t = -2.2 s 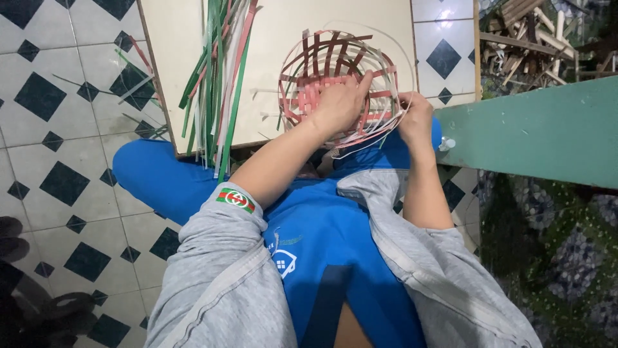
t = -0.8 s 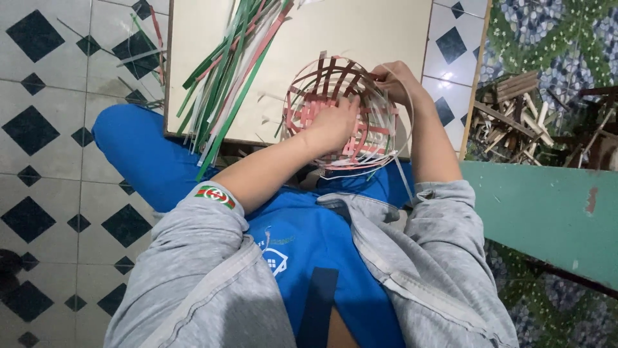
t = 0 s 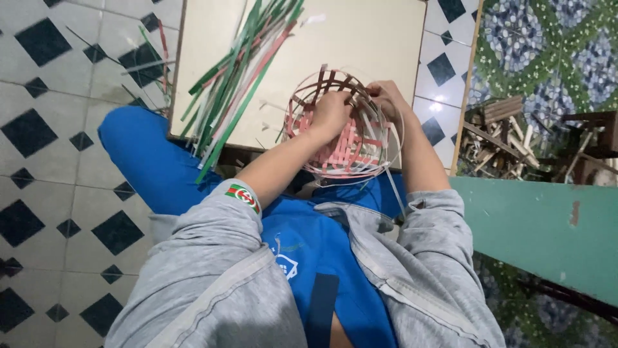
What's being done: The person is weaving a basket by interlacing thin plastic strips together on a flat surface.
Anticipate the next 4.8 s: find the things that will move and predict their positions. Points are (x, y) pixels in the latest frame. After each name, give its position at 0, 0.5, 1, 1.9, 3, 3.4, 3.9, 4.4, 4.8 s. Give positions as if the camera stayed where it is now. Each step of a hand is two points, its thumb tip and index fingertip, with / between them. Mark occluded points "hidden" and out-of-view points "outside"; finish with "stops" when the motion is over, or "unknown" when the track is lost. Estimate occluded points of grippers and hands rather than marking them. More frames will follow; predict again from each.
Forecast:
left hand: (348, 110)/(352, 101) (351, 111)/(353, 100) (351, 109)/(353, 99) (342, 89)/(347, 93) (323, 150)/(342, 112) (353, 141)/(346, 126) (339, 150)/(341, 138) (343, 133)/(345, 123) (345, 136)/(346, 123)
right hand: (357, 101)/(361, 96) (360, 103)/(361, 101) (357, 106)/(359, 105) (362, 93)/(367, 100) (365, 99)/(363, 103) (372, 102)/(372, 105) (365, 102)/(373, 108) (367, 103)/(371, 105) (366, 100)/(369, 101)

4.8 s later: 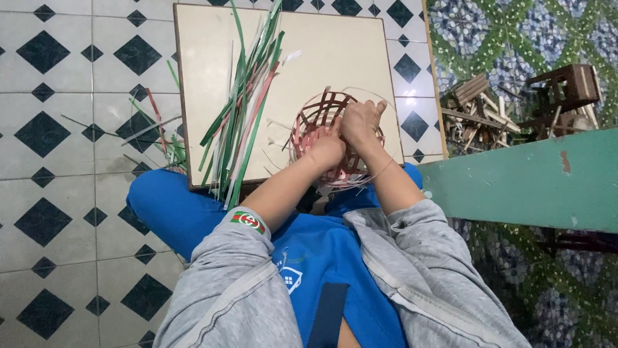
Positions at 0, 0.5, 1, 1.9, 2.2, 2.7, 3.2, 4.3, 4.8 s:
pink and brown woven plastic basket: (335, 138) (333, 141) (332, 141) (326, 146) (324, 145) (321, 141) stops
left hand: (338, 152)/(335, 141) (344, 151)/(342, 140) (333, 157)/(335, 149) (322, 176)/(335, 138) (321, 156)/(338, 140) (311, 171)/(340, 137) (309, 166)/(339, 136) (323, 148)/(335, 142) (312, 174)/(336, 139)
right hand: (349, 117)/(352, 117) (348, 121)/(348, 120) (378, 132)/(375, 131) (343, 113)/(336, 113) (343, 110)/(341, 107) (359, 111)/(349, 117) (354, 100)/(349, 94) (345, 122)/(348, 123) (365, 79)/(362, 81)

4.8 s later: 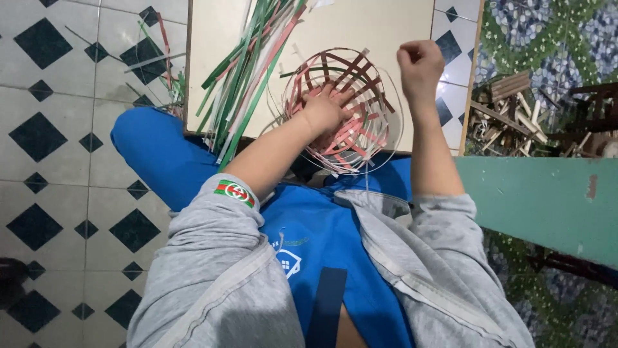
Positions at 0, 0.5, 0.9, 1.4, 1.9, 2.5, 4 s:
pink and brown woven plastic basket: (337, 111) (348, 113) (350, 115) (342, 114) (344, 112) (340, 112) (337, 107)
left hand: (320, 147)/(355, 113) (343, 122)/(348, 111) (353, 122)/(350, 100) (342, 124)/(337, 102) (341, 119)/(335, 101) (334, 121)/(337, 111) (328, 149)/(335, 107)
right hand: (404, 50)/(400, 51) (361, 85)/(364, 85) (363, 84)/(364, 84) (349, 90)/(350, 88) (355, 81)/(353, 79) (309, 97)/(320, 84) (326, 78)/(331, 76)

